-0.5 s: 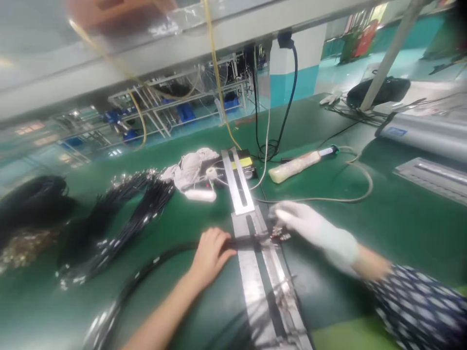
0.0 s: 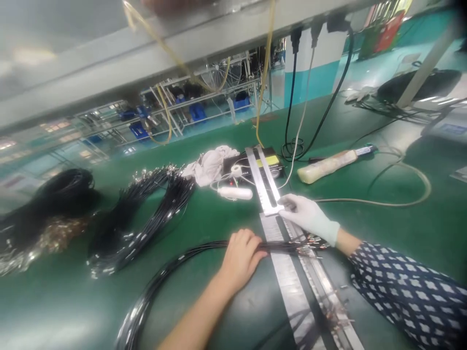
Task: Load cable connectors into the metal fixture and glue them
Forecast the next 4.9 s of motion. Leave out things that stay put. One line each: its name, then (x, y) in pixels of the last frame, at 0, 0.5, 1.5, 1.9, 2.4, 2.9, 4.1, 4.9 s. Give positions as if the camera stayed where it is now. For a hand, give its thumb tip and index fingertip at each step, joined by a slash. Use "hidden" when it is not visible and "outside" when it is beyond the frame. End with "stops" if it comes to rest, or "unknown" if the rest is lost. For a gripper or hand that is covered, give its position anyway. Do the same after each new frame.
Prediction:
bundle of black cables: (135, 316) (209, 247) (209, 247) (209, 247) (131, 324) (149, 290) stops
slotted metal fixture: (279, 226) (272, 231) (269, 237) (273, 238) stops
black cable with connector: hidden hidden hidden hidden hidden (270, 256) (269, 233) (272, 238)
left hand: (266, 251)/(262, 250) (242, 186)/(245, 170) (232, 183)/(228, 174) (225, 189)/(219, 182) (242, 268)/(241, 272) (254, 262)/(253, 264) (257, 239)/(267, 236) (252, 251)/(266, 241)
right hand: (282, 212)/(279, 207) (279, 221)/(275, 214) (280, 221)/(275, 214) (281, 221)/(276, 213) (304, 265)/(293, 265) (290, 209)/(287, 213) (291, 215)/(285, 217) (288, 232)/(286, 240)

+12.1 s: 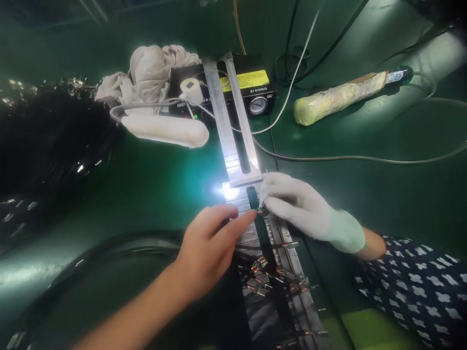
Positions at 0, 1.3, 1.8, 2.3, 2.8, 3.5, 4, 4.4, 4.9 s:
black cable with connector: (252, 212) (241, 197) stops
black cable with connector: hidden hidden hidden hidden (264, 243) (248, 216) (241, 206) stops
left hand: (232, 226)/(252, 217) (221, 202)/(236, 200) (211, 207)/(233, 204) (200, 247)/(205, 247) (256, 250)/(263, 249) (228, 226)/(249, 213) (222, 214)/(238, 208) (224, 210)/(239, 206) (228, 208)/(237, 209)
right hand: (263, 200)/(275, 217) (278, 178)/(273, 185) (282, 201)/(258, 195) (281, 201)/(259, 196) (281, 199)/(259, 195) (275, 209)/(271, 216) (279, 189)/(275, 195) (279, 188)/(275, 193) (283, 189)/(270, 191)

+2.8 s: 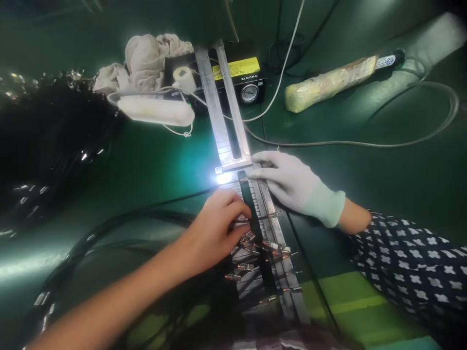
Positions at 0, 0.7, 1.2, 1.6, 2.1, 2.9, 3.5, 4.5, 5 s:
black cable with connector: (252, 219) (237, 196) (232, 188) (234, 185) (232, 185) stops
black cable with connector: hidden hidden hidden hidden hidden hidden (231, 224) (237, 203) (247, 202)
left hand: (243, 224)/(250, 223) (218, 204)/(237, 191) (213, 194)/(229, 189) (215, 190)/(230, 187) (218, 188)/(227, 189) (209, 200)/(227, 189) (214, 225)/(221, 224) (226, 207)/(230, 208) (245, 211)/(259, 205)
right hand: (269, 180)/(249, 177) (260, 187)/(257, 194) (266, 170)/(263, 176) (266, 169)/(263, 175) (270, 170)/(258, 172) (263, 187)/(246, 187) (273, 196)/(255, 188) (274, 191)/(260, 187) (266, 193)/(266, 199)

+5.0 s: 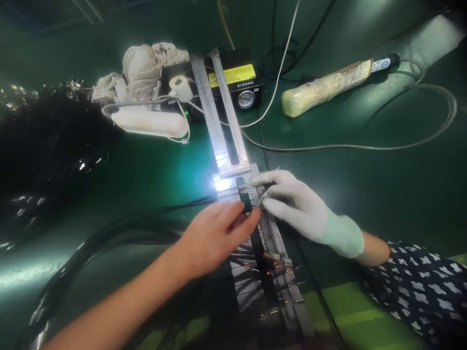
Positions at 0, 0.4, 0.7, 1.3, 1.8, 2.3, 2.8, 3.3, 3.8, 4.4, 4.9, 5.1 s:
black cable with connector: (247, 210) (230, 200) stops
black cable with connector: hidden hidden hidden hidden (216, 302) (223, 236) (228, 233) (234, 216) (240, 206) (237, 209) stops
left hand: (244, 221)/(258, 214) (209, 208)/(222, 204) (198, 210)/(222, 203) (201, 210)/(225, 203) (211, 298)/(221, 293) (211, 243)/(220, 241) (217, 238)/(229, 234) (232, 224)/(238, 225) (231, 210)/(242, 208) (218, 217)/(236, 207) (217, 221)/(233, 215) (220, 219)/(236, 214)
right hand: (265, 201)/(265, 207) (268, 188)/(261, 187) (268, 188)/(260, 188) (275, 199)/(249, 195) (271, 201)/(251, 195) stops

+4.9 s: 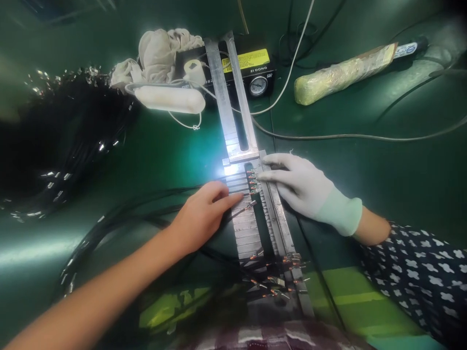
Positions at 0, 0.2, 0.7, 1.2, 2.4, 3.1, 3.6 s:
black cable with connector: hidden hidden hidden hidden (249, 215) (246, 202) (247, 200)
left hand: (225, 201)/(240, 197) (228, 199)/(243, 196) (230, 198)/(243, 194) (220, 210)/(240, 198) (231, 219)/(238, 210) (230, 209)/(239, 202) (233, 206)/(242, 201)
right hand: (278, 184)/(259, 178) (279, 184)/(259, 177) (280, 184)/(259, 177) (280, 183)/(259, 178) (281, 194)/(267, 188) stops

